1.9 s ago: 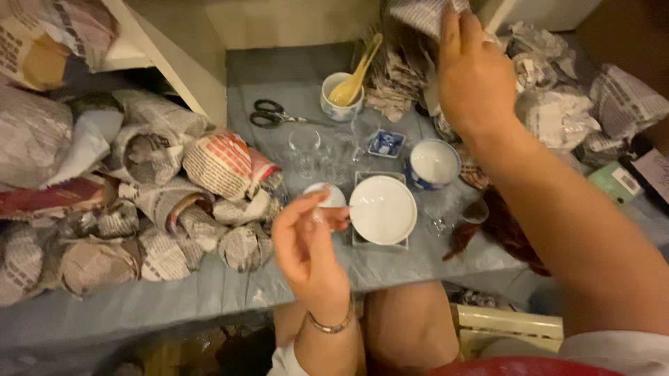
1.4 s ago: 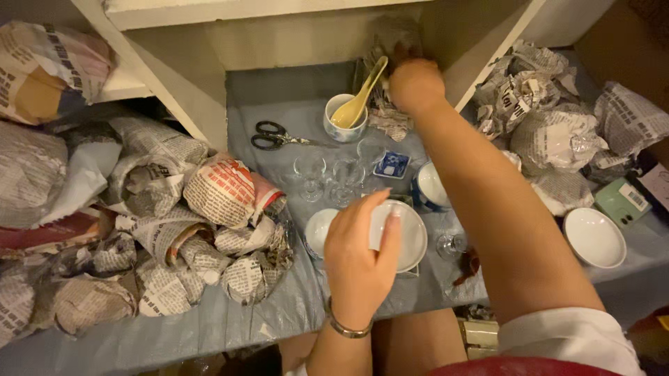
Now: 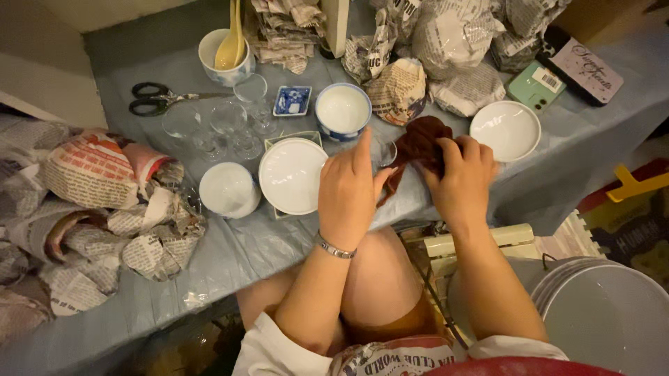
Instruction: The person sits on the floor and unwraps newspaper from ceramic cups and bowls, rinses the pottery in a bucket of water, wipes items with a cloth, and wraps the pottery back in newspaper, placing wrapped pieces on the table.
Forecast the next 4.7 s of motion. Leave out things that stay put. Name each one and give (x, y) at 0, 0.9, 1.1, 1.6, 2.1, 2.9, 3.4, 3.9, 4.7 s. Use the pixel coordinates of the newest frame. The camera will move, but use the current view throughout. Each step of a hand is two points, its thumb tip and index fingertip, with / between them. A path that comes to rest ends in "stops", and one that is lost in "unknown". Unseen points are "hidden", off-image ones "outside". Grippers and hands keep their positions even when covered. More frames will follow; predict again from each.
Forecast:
clear stemmed glass: (380, 156) (357, 177) (351, 188) (402, 218) (403, 236) (363, 205) (378, 203) (244, 165) (176, 121)
dark brown cloth: (420, 146) (393, 139) (390, 141) (391, 149) (391, 149) (462, 172) (425, 174) (376, 154) (376, 154)
left hand: (391, 172)/(365, 130) (337, 176)/(342, 134) (318, 172)/(357, 138) (398, 226)/(406, 187) (405, 237)/(408, 225) (324, 176)/(382, 148) (333, 193)/(389, 144) (270, 169)/(242, 133) (159, 112)/(114, 93)
right hand: (423, 166)/(441, 140) (404, 165)/(420, 129) (397, 172)/(407, 139) (414, 167)/(435, 139) (410, 184)/(423, 142) (523, 176)/(496, 141) (425, 182)/(443, 150) (410, 138)/(417, 128) (416, 153)/(426, 135)

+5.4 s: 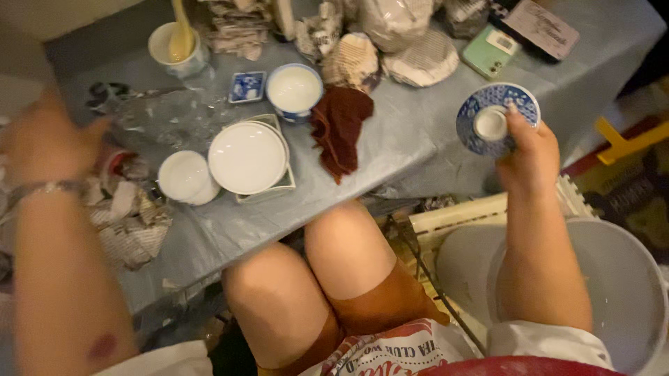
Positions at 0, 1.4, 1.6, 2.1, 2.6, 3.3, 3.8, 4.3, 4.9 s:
blue and white patterned ceramic lid: (498, 119) (520, 265) (527, 256) (526, 259) (521, 265) (518, 256) (524, 269) (522, 266) (513, 254)
left hand: (105, 130)/(59, 105) (525, 248)/(506, 245) (517, 253)/(515, 240) (521, 253)/(508, 247) (513, 249)/(496, 246) (515, 249)/(502, 248) (529, 239)/(495, 227) (534, 244)/(507, 233) (493, 236)/(486, 243)
right hand: (513, 113)/(504, 112) (525, 239)/(505, 237) (541, 240)/(508, 242) (531, 242)/(517, 236) (514, 244)/(511, 246) (525, 248)/(526, 238) (522, 251)/(507, 244) (529, 246)/(497, 245) (510, 254)/(510, 234)

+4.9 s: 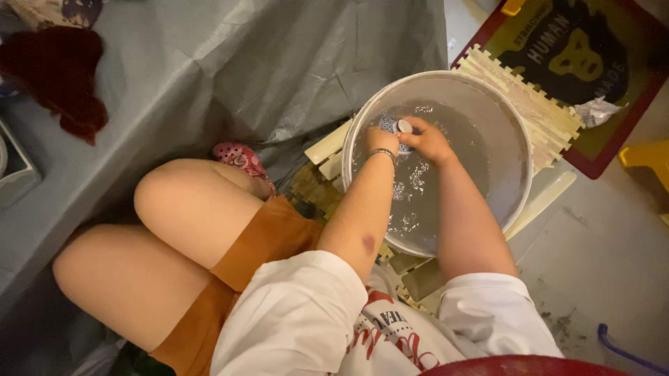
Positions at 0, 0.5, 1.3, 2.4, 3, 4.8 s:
blue and white patterned ceramic lid: (396, 133) (397, 146) (415, 140) (416, 155) (450, 133) (441, 180)
left hand: (387, 125)/(387, 135) (391, 126)/(386, 139) (411, 112)/(405, 132) (410, 178)/(428, 171) (402, 153)/(429, 127) (411, 184)/(412, 178)
right hand: (392, 133)/(391, 114) (389, 132)/(398, 125) (408, 119)/(404, 121) (451, 128)/(455, 139) (466, 137)/(453, 121) (476, 154)/(480, 116)

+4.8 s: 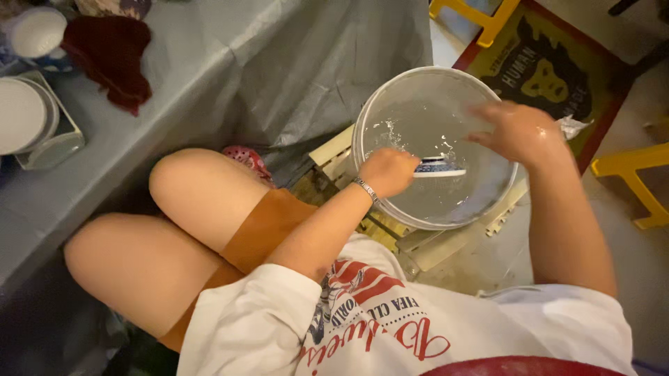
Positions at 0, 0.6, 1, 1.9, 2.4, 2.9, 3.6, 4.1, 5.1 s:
dark brown cloth: (110, 54) (110, 54) (110, 54) (117, 33) (368, 17) (306, 143) (301, 140) (303, 128) (309, 114)
blue and white patterned ceramic lid: (437, 168) (445, 152) (381, 108) (321, 114) (295, 117) (302, 112) (299, 114) hidden hidden
left hand: (410, 173)/(411, 168) (421, 160)/(417, 159) (378, 120)/(372, 141) (302, 126)/(301, 121) (297, 125)/(308, 136) (324, 141)/(319, 128) (327, 154)/(321, 121) (289, 128)/(273, 113) (291, 114)/(286, 141)
right hand: (468, 139)/(469, 107) (519, 146)/(522, 109) (486, 119)/(485, 111) (121, 53)/(143, 27) outside/(381, 2) (301, 109)/(327, 111) (304, 123)/(307, 103) (305, 113)/(316, 107) (314, 105)/(320, 96)

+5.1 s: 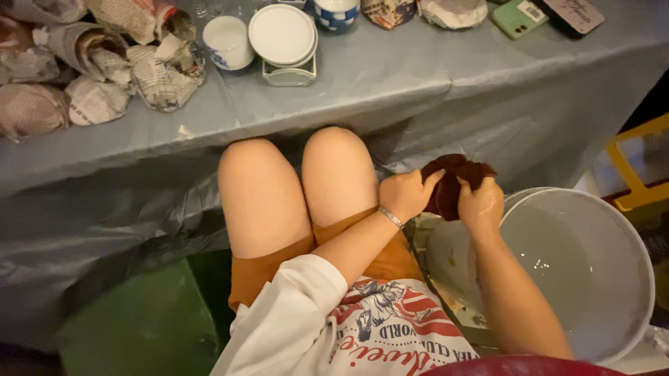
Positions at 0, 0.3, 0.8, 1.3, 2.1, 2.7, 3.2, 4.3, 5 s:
dark brown cloth: (456, 183) (465, 178) (482, 185) (464, 187) (461, 185) (457, 185) (433, 178) (392, 65) (392, 65)
blue and white patterned ceramic lid: hidden hidden (463, 186) (483, 191) (387, 37) hidden hidden outside outside
left hand: (442, 173)/(416, 188) (454, 178)/(434, 165) (451, 191)/(453, 168) (459, 204)/(463, 177) (367, 13)/(372, 14) unknown
right hand: (461, 176)/(471, 173) (474, 174)/(480, 165) (479, 176)/(464, 174) (472, 179)/(465, 158) (452, 170)/(447, 185) (430, 182)/(432, 173) (444, 183)/(449, 166) (392, 32)/outside (390, 34)/outside

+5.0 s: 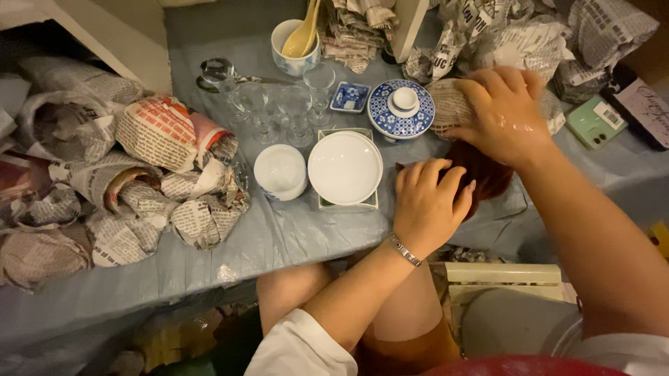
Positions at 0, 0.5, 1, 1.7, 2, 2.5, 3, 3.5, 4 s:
newspaper wrapping with red and blue print: (455, 107) (492, 109) (530, 182) (428, 322) (438, 317) (442, 319) (440, 329) (427, 313) (440, 323)
left hand: (470, 186)/(460, 171) (468, 188)/(462, 177) (473, 213)/(475, 195) (413, 314)/(416, 290) (427, 322)/(430, 297) (445, 363)/(442, 321) (417, 332)/(425, 298) (401, 314)/(398, 291) (416, 332)/(424, 306)
right hand: (450, 137)/(461, 83) (473, 145)/(521, 90) (556, 200)/(556, 173) (447, 348)/(448, 322) (442, 337)/(445, 321) (472, 318)/(476, 317) (466, 327)/(486, 307) (465, 304)/(458, 277) (487, 309)/(469, 273)

